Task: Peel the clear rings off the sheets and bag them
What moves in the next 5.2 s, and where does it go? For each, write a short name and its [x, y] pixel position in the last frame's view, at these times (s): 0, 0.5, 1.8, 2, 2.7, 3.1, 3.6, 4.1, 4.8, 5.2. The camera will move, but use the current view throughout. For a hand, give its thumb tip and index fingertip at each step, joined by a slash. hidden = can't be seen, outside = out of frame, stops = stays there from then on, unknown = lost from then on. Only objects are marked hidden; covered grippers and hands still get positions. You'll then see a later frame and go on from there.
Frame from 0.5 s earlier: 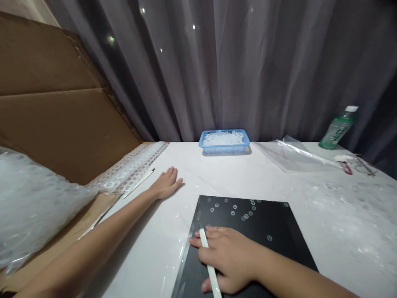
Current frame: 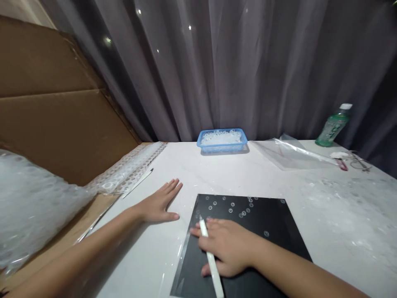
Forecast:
white pen-shaped craft tool: [212, 260] [243, 194] [256, 221] [260, 219] [259, 221] [257, 218] [247, 225] [233, 231] [250, 223] [245, 234]
bunch of small clear rings: [235, 206] [235, 206] [235, 206] [235, 206] [235, 206] [235, 206] [235, 206] [223, 201] stops
left hand: [180, 213]/[183, 182] [225, 198]/[221, 182] [197, 163]/[190, 156] [211, 172]/[210, 161] [208, 158]/[212, 155] [213, 158]/[209, 153] [209, 174]/[220, 165] [221, 198]/[217, 177] [221, 161]/[218, 155] [223, 160]/[226, 153]
right hand: [202, 275]/[197, 244] [239, 190]/[236, 187] [248, 209]/[247, 214] [248, 207]/[249, 213] [244, 212]/[249, 214] [242, 213]/[245, 207] [239, 228]/[238, 217] [231, 227]/[230, 218] [241, 213]/[240, 212] [234, 228]/[236, 225]

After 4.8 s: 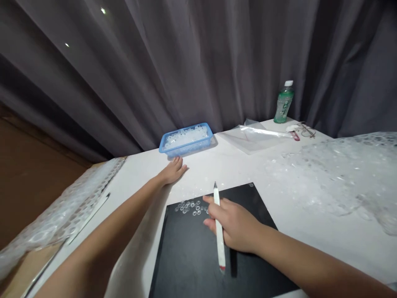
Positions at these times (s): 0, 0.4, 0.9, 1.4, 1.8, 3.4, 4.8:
white pen-shaped craft tool: [219, 228] [214, 244] [217, 243] [212, 243] [207, 247] hidden [214, 255]
left hand: [189, 166]/[186, 160] [189, 166]/[192, 156] [204, 170]/[214, 164] [209, 162]/[207, 153] [211, 154]/[208, 147] [240, 150]/[241, 148] [217, 161]/[221, 157]
right hand: [208, 222]/[208, 220] [200, 242]/[205, 237] [199, 243]/[209, 237] [195, 267]/[205, 248] [191, 279]/[203, 255] unknown

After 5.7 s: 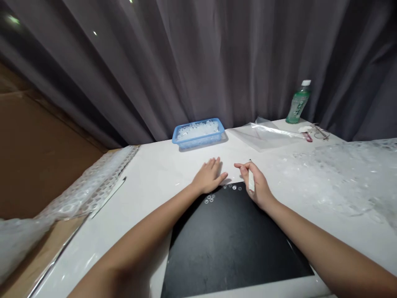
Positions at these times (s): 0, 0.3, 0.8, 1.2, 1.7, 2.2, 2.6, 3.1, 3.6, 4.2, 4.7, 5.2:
white pen-shaped craft tool: [251, 178] [265, 171] [289, 165] [273, 185] [248, 217] [233, 250] [234, 237] [226, 250] [235, 234] [217, 256] [225, 247] [221, 245]
bunch of small clear rings: [220, 190] [231, 184] [231, 184] [231, 184] [231, 184] [231, 184] [231, 184] [231, 180] [243, 178] [237, 171] [241, 166] [242, 166]
left hand: [227, 173]/[219, 158] [222, 144]/[226, 140] [259, 176]/[250, 154] [207, 204]/[209, 170] [212, 143]/[215, 139] [211, 196]/[201, 170] [224, 162]/[220, 140] [233, 176]/[216, 159] [243, 141]/[246, 142] [241, 181]/[229, 157] [247, 164]/[242, 161] [250, 161]/[243, 170]
right hand: [242, 167]/[240, 173] [253, 159]/[254, 166] [274, 150]/[273, 156] [254, 162]/[254, 169] [233, 206]/[230, 210] [219, 259]/[224, 252] [220, 245]/[225, 240] [210, 268]/[217, 256] [219, 241]/[221, 233] [209, 277]/[224, 263] [212, 277]/[220, 260] [207, 275]/[208, 255]

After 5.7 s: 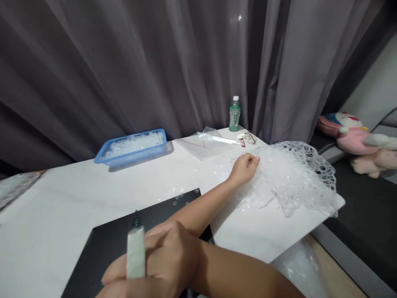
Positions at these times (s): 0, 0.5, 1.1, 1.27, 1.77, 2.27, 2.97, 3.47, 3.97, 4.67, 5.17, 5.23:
white pen-shaped craft tool: [136, 269] [142, 270] [185, 261] [194, 234] [228, 199] [238, 210] [257, 231] [257, 227] [258, 220] [256, 219] [251, 222] [250, 222]
bunch of small clear rings: [251, 166] [248, 175] hidden hidden hidden hidden hidden hidden hidden hidden hidden hidden
left hand: [257, 157]/[256, 165] [249, 157]/[249, 160] [233, 151]/[235, 155] [230, 155]/[234, 156] [194, 196]/[189, 171] [224, 189]/[219, 174] [208, 170]/[208, 165] [185, 197]/[166, 183] [235, 189]/[221, 175] [217, 197]/[208, 183] [234, 187]/[221, 179] [234, 184]/[223, 178]
right hand: outside/[106, 290] outside/[124, 270] [171, 274]/[179, 239] [183, 242]/[189, 214] [224, 200]/[220, 189] unknown

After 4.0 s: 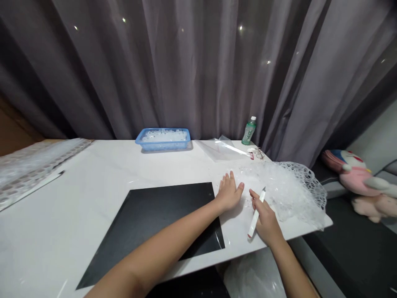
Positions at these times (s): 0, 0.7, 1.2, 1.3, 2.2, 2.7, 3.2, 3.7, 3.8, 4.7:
left hand: [243, 185]/[231, 173] [227, 188]/[219, 177] [241, 184]/[230, 177] [241, 182]/[232, 177] [238, 181]/[243, 181] [237, 177]/[239, 178] [227, 178]/[235, 176] [199, 167]/[189, 157] [201, 168]/[195, 159] [217, 159]/[221, 163]
right hand: [254, 209]/[246, 203] [255, 211]/[244, 205] [254, 215]/[239, 199] [254, 215]/[239, 199] [256, 207]/[247, 195] [256, 209]/[246, 201] [256, 210]/[246, 202] [254, 208]/[246, 203] [254, 208]/[246, 205] [257, 205]/[253, 205]

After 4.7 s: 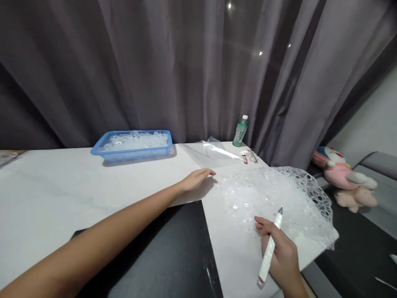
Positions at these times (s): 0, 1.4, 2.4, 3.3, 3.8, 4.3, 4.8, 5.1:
white pen-shaped craft tool: [271, 245] [279, 247] [279, 251] [278, 251] [276, 255] [284, 258] [287, 238] [231, 225]
left hand: [209, 171]/[214, 174] [209, 177]/[196, 167] [216, 171]/[217, 160] [216, 201]/[206, 183] [240, 170]/[240, 166] [222, 160]/[222, 159] [226, 160]/[240, 176] [197, 158]/[218, 172]
right hand: [265, 234]/[260, 235] [268, 235]/[263, 239] [270, 237]/[265, 241] [268, 237]/[263, 240] [267, 240]/[262, 241] [272, 239]/[266, 239] [274, 209]/[261, 206] [227, 212]/[218, 211]

